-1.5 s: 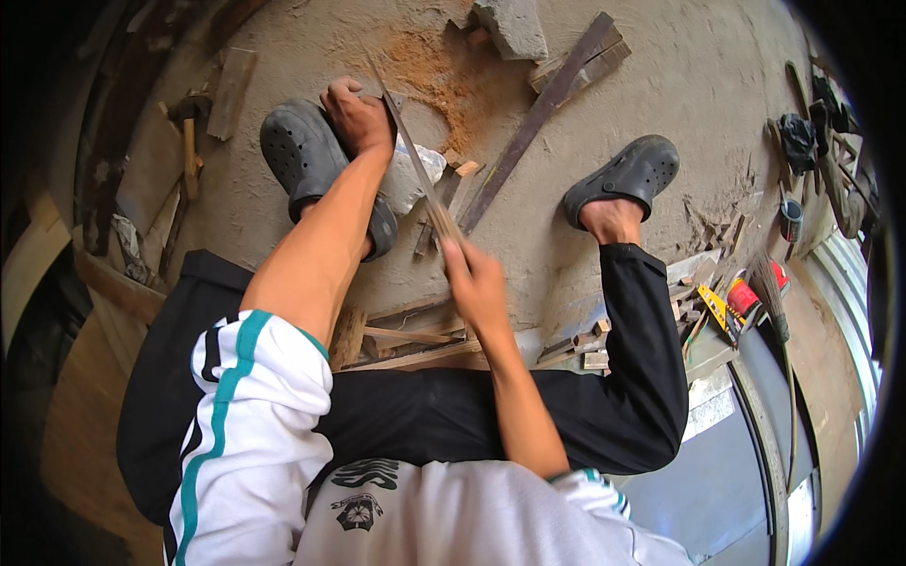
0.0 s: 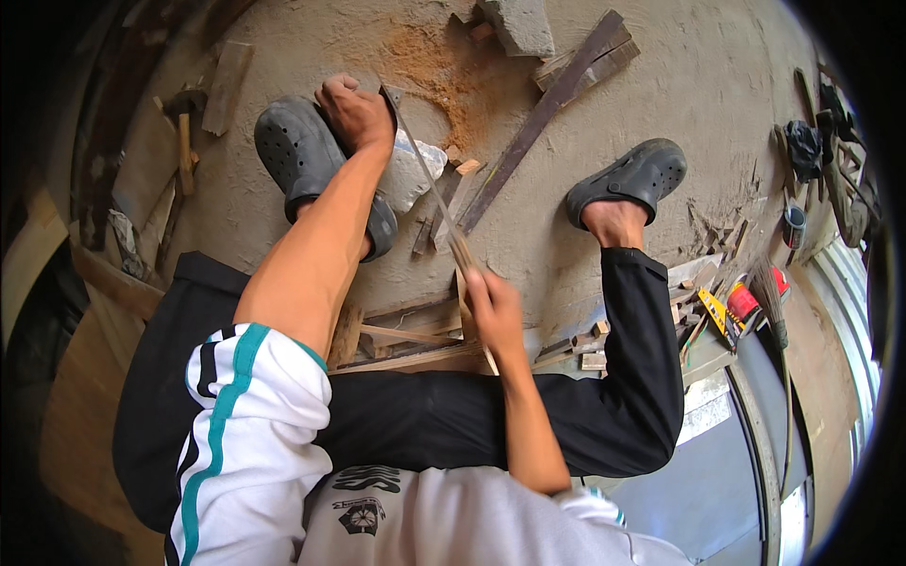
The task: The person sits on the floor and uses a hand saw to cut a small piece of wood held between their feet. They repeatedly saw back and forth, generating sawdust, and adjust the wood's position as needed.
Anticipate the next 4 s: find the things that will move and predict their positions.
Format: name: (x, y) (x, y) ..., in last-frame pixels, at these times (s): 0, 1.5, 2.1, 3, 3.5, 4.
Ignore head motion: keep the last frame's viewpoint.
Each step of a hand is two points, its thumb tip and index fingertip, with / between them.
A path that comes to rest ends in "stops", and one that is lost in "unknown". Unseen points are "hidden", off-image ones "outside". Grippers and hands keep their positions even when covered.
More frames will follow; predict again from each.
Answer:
hand saw with wooden handle: (443, 209) (432, 189) (412, 141) (450, 222) (426, 160) (422, 182)
left hand: (355, 93)/(348, 85) (347, 91)/(345, 85) (355, 88)/(351, 80) (358, 91)/(351, 84) (368, 91)/(364, 82) (371, 77)/(368, 69)
right hand: (469, 280)/(464, 276) (464, 272)/(461, 290) (432, 204)/(430, 213) (482, 304)/(476, 299) (447, 241)/(451, 267) (430, 276)/(442, 271)

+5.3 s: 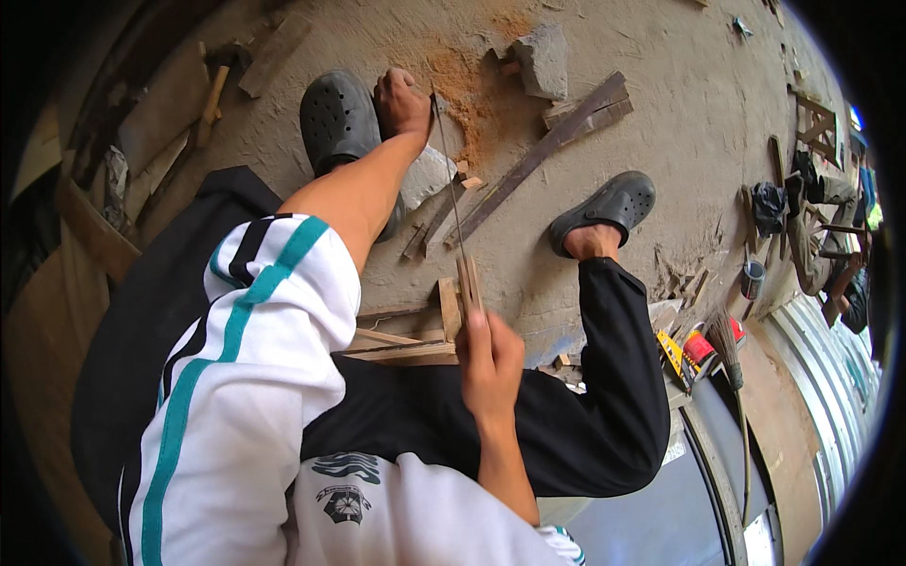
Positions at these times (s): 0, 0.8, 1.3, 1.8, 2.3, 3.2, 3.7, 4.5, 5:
hand saw with wooden handle: (457, 226) (458, 228) (445, 175) (452, 179) (462, 229) (451, 186) (455, 144) (452, 179) (467, 195)
left hand: (408, 86)/(407, 79) (402, 86)/(401, 81) (406, 83)/(405, 77) (409, 83)/(407, 79) (409, 84)/(407, 79) (412, 86)/(410, 79) (416, 83)/(415, 77) (401, 76)/(397, 70) (426, 84)/(428, 77)
right hand: (475, 302)/(464, 329) (474, 315)/(460, 336) (460, 251)/(447, 263) (467, 251)/(449, 272) (481, 284)/(465, 324) (462, 236)/(453, 269) (470, 190)/(458, 229) (460, 213)/(450, 242) (470, 216)/(447, 239)

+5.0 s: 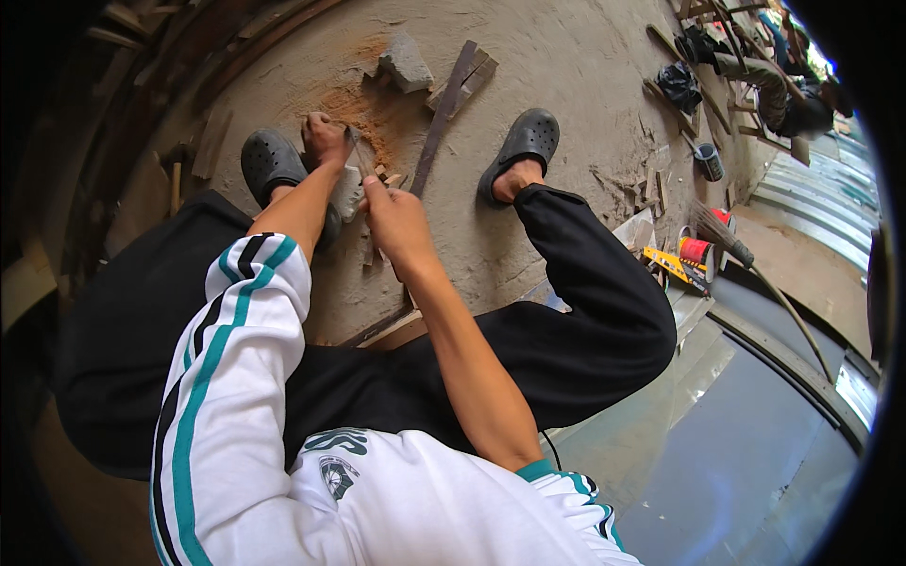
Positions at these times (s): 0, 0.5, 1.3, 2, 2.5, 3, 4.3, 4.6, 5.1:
hand saw with wooden handle: (362, 167) (337, 139) (341, 166) (393, 61) (461, 166) (447, 174) (388, 170) (368, 175) (370, 174)
short dark wood strip: (350, 139) (347, 137) (341, 134) (333, 138) (333, 140) (325, 164) (320, 166) (301, 163) (292, 162)
pale rectangular concrete block: (347, 194) (347, 194) (347, 194) (347, 194) (347, 194) (347, 194) (323, 189) stops
left hand: (326, 123)/(325, 118) (335, 122)/(335, 120) (341, 128)/(341, 121) (334, 137)/(328, 125) (346, 135)/(339, 126) (324, 112)/(315, 122) (329, 188)/(306, 172) (311, 183)/(289, 172) (336, 168)/(272, 171)
right hand: (369, 179)/(366, 211) (353, 108)/(349, 152) (369, 220)/(357, 230) (424, 116)/(392, 132) (523, 213)/(491, 234) (489, 220)/(468, 244) (407, 222)/(404, 235) (393, 231)/(395, 239) (391, 218)/(393, 228)

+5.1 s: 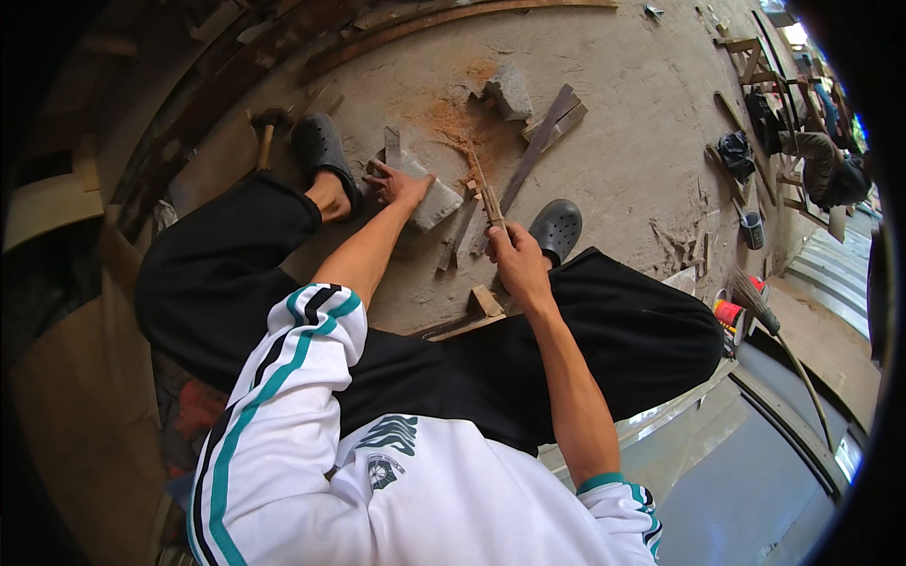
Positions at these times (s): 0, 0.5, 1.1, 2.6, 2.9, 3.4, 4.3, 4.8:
hand saw with wooden handle: (481, 184) (486, 186) (494, 188) (498, 176) (498, 180) (560, 182) (542, 75) (566, 92)
short dark wood strip: (392, 156) (429, 160) (418, 161) (412, 169) (426, 172) (421, 165) (391, 167) (393, 165)
pale rectangular concrete block: (420, 192) (412, 191) (395, 200) stops
left hand: (433, 172)/(369, 159) (430, 202)/(411, 145) (425, 196)/(390, 162) (399, 207)/(385, 178) (415, 202)/(406, 176) (422, 202)/(398, 153) (411, 202)/(368, 167) (414, 196)/(369, 162)
right hand: (494, 226)/(490, 237) (498, 228)/(495, 239) (506, 231)/(503, 239) (510, 215)/(501, 223) (506, 220)/(499, 227) (540, 201)/(530, 210) (504, 119)/(534, 115) (516, 122)/(544, 128)

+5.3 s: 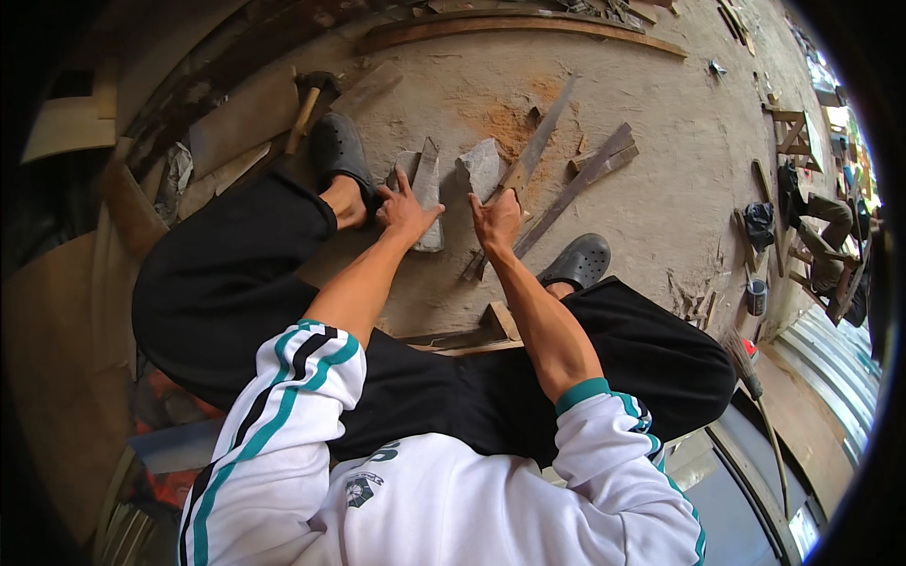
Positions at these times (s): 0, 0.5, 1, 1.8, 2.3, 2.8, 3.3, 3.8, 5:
hand saw with wooden handle: (531, 153) (508, 158) (576, 172) (614, 201) (590, 212) (569, 211) (555, 208) (534, 212) (507, 238)
short dark wood strip: (425, 173) (425, 167) (470, 180) (469, 173) (484, 174) (489, 174) (482, 172) (485, 175) (481, 166)
left hand: (438, 208)/(394, 166) (424, 197)/(411, 169) (444, 195)/(453, 173) (450, 193)/(444, 175) (459, 187)/(454, 181) (461, 187)/(459, 181) (455, 185)/(453, 177) (475, 178)/(464, 165) (477, 162)/(465, 160)
right hand: (471, 196)/(501, 199) (461, 211)/(485, 209) (523, 211)/(542, 218) (552, 237)/(564, 248) (530, 244)/(544, 254) (515, 247)/(530, 258) (509, 245)/(522, 257) (509, 253)/(511, 258) (514, 285)/(494, 301)

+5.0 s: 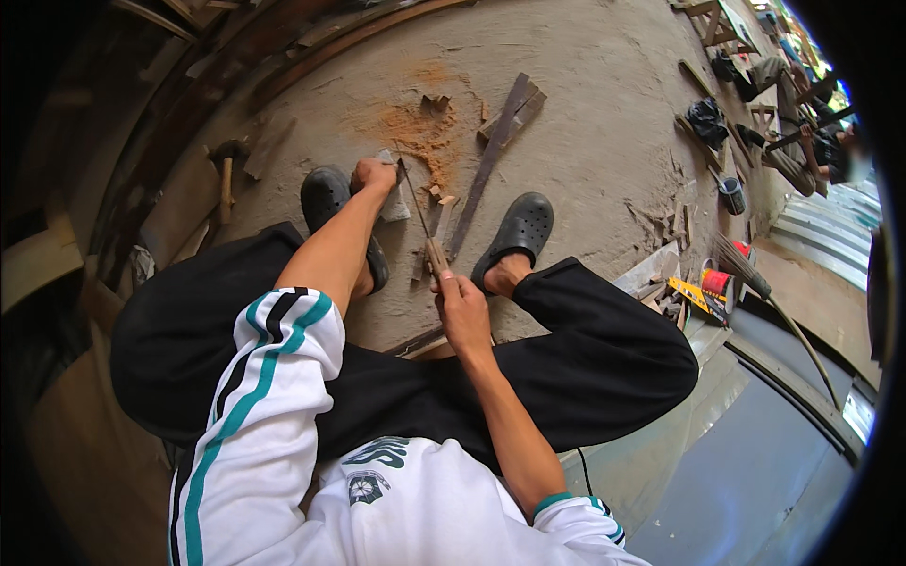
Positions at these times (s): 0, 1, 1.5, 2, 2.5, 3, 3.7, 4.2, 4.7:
hand saw with wooden handle: (426, 231) (414, 208) (415, 200) (420, 200) (421, 201) (508, 195) (500, 204) (478, 194) (482, 192)
short dark wood strip: (395, 171) (391, 174) (393, 175) (399, 178) (399, 179) (396, 191) stops
flat brown wooden block: (269, 146) (269, 146) (269, 146) (269, 146) (269, 146) (269, 146) (269, 146) (279, 138) (337, 78)
left hand: (397, 168)/(385, 170) (397, 172)/(392, 171) (393, 166)/(389, 166) (401, 173)/(394, 175) (398, 172)/(391, 171) (427, 200)/(421, 190) (396, 111)/(385, 111) (278, 162)/(253, 145) (353, 101)/(311, 92)
right hand: (445, 272)/(435, 292) (436, 258)/(436, 283) (435, 235)/(428, 259) (437, 242)/(428, 259) (444, 240)/(432, 256) (528, 245)/(505, 263) (523, 251)/(506, 272) (497, 243)/(484, 264) (503, 241)/(485, 262)

